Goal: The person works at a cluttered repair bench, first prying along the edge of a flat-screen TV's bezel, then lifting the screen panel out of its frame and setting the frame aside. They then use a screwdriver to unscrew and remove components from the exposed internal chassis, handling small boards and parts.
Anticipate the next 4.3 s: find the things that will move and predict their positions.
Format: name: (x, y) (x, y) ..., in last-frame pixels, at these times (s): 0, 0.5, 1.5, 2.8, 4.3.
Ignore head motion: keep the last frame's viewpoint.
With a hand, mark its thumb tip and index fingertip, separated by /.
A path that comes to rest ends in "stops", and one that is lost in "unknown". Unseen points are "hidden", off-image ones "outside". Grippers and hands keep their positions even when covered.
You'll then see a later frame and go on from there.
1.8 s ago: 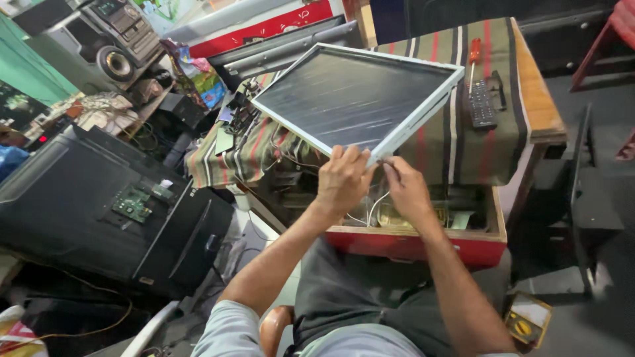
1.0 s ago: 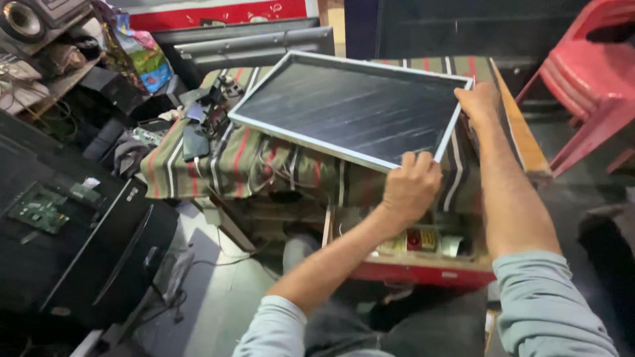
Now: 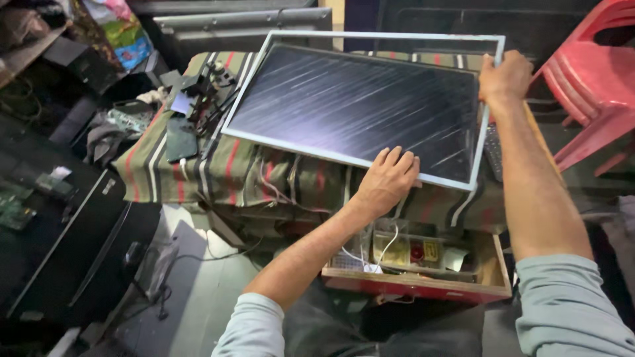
silver metal bezel frame: (365, 101) (377, 103) (371, 94) (350, 142) (330, 256)
left hand: (419, 183)/(417, 159) (263, 94)/(235, 81) (236, 99)/(232, 105) (226, 140)/(221, 135) (248, 141)/(240, 107)
right hand: (484, 50)/(497, 58) (481, 77)/(485, 78) (491, 128)/(491, 134) (498, 192)/(499, 187) (464, 244)/(473, 228)

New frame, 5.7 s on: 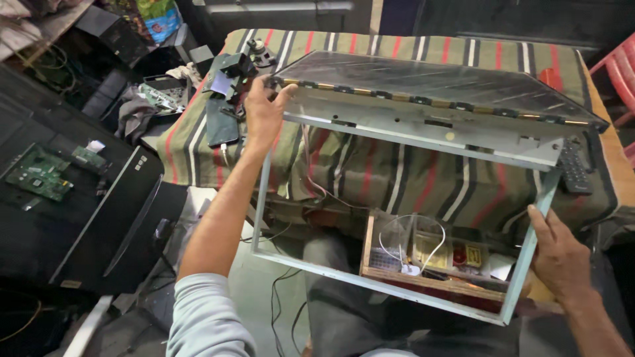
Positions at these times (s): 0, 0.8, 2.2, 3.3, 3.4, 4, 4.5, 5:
flat-screen TV panel with chassis: (422, 99) (423, 96) (430, 91) (428, 102) (431, 101) (438, 98) (441, 54) (428, 41)
silver metal bezel frame: (402, 213) (402, 210) (409, 208) (400, 216) (402, 216) (415, 217) (422, 156) (412, 133)
left hand: (292, 88)/(275, 77) (292, 84)/(290, 77) (297, 81)/(291, 68) (293, 98)/(288, 78) (294, 95)/(287, 74) (297, 93)/(292, 63) (285, 34)/(276, 20) (281, 5)/(277, 4)
right hand: (534, 234)/(533, 208) (374, 151)/(378, 125) (319, 132)/(325, 107) (596, 119)/(580, 140) (603, 120)/(593, 133) (613, 107)/(597, 100) outside outside

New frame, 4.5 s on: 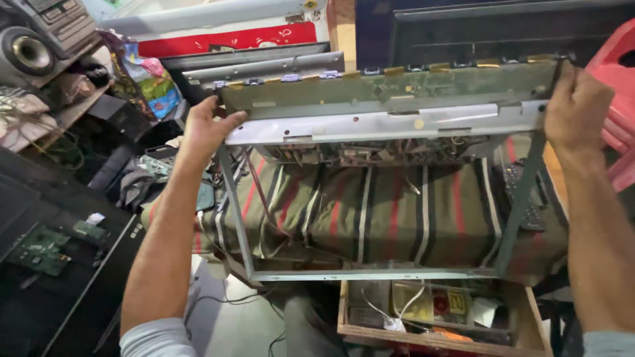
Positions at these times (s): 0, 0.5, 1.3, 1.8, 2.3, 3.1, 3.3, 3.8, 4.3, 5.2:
flat-screen TV panel with chassis: (387, 114) (376, 103) (374, 102) (364, 103) stops
silver metal bezel frame: (379, 206) (372, 185) (364, 176) (358, 176) stops
small red-handled screwdriver: hidden hidden hidden hidden hidden (571, 84) (598, 49) (573, 41) (565, 38) (567, 34)
left hand: (244, 116)/(238, 105) (242, 92)/(240, 91) (429, 67)/(422, 20) (439, 66)/(432, 26) (441, 69)/(441, 25) (442, 70)/(444, 24) (442, 68)/(445, 23) (445, 68)/(446, 22) stops
right hand: (568, 70)/(560, 83) (547, 40)/(542, 63) (536, 29)/(536, 57) (504, 46)/(510, 63) (547, 63)/(543, 79) (565, 88)/(574, 75) (589, 58)/(623, 43) (554, 38)/(566, 41) (543, 38)/(558, 39) (544, 35)/(557, 36)

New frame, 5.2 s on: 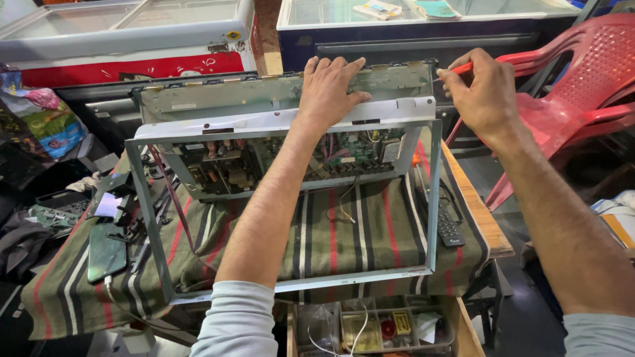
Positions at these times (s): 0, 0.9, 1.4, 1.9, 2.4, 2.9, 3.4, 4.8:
small red-handled screwdriver: (459, 69) (437, 67) hidden hidden hidden hidden (444, 78) (434, 67)
right hand: (442, 70)/(452, 71) (433, 65)/(452, 72) (429, 74)/(441, 68) (429, 70)/(443, 66) (428, 72)/(440, 66) (418, 64)/(426, 53) (436, 76)/(449, 78) (436, 78)/(438, 71)

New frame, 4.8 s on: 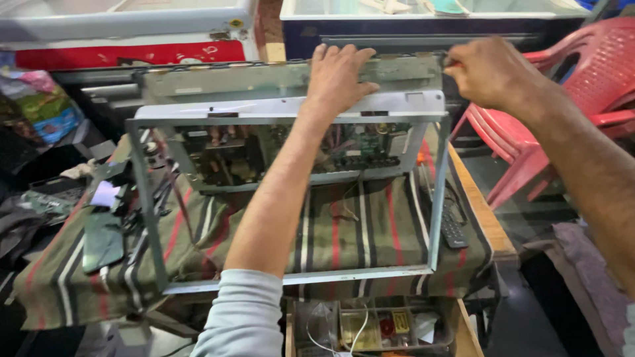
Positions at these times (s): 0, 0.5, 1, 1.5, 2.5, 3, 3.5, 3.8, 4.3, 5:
flat-screen TV panel with chassis: (296, 126) (309, 126) (309, 122) (312, 122) (322, 117) (308, 114) (309, 113) (309, 113) (306, 113) (302, 112)
silver metal bezel frame: (294, 200) (302, 194) (312, 189) (314, 188) (329, 187) (320, 183) (323, 184) (323, 184) (320, 183) (318, 182)
small red-handled screwdriver: (447, 61) (458, 62) (466, 58) (466, 42) (177, 58) (163, 56) (165, 56) (163, 57) (142, 55) (134, 56)
left hand: (375, 89)/(371, 51) (297, 54)/(279, 18) (143, 67)/(153, 64) (147, 70)/(159, 70) (152, 61)/(165, 57) (156, 60)/(169, 53) (157, 61)/(170, 57) (157, 62)/(171, 59) (157, 60)/(171, 56) (158, 57)/(172, 54)
right hand: (450, 72)/(451, 65) (454, 62)/(458, 65) (457, 57)/(463, 62) (453, 51)/(472, 46) (175, 62)/(179, 48) (159, 59)/(163, 45) (158, 60)/(165, 48) (155, 59)/(162, 49) (135, 61)/(115, 23) (134, 59)/(100, 27)

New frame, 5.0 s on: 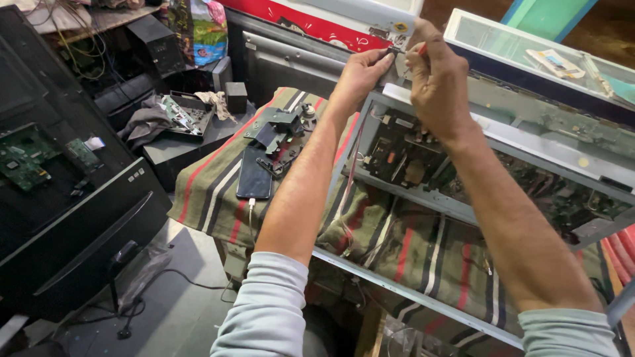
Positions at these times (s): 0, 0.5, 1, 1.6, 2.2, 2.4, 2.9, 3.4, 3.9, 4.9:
flat-screen TV panel with chassis: (501, 157) (502, 158) (503, 158) (502, 159) (501, 158) (501, 158) (497, 164) (490, 167) (494, 165) (494, 164)
left hand: (396, 51)/(404, 52) (399, 48)/(406, 50) (400, 48)/(407, 48) (396, 51)/(402, 50) (396, 50)/(403, 51) (396, 50)/(402, 52) (396, 56)/(401, 55) (392, 63)/(397, 51) (393, 73)/(396, 52) (393, 75)/(393, 51)
right hand: (412, 52)/(417, 18) (411, 54)/(420, 44) (416, 54)/(417, 44) (423, 53)/(426, 46) (419, 56)/(423, 49) (415, 60)/(419, 53) (410, 62)/(424, 56) (401, 61)/(408, 56) (399, 61)/(411, 57) (409, 71)/(403, 64)

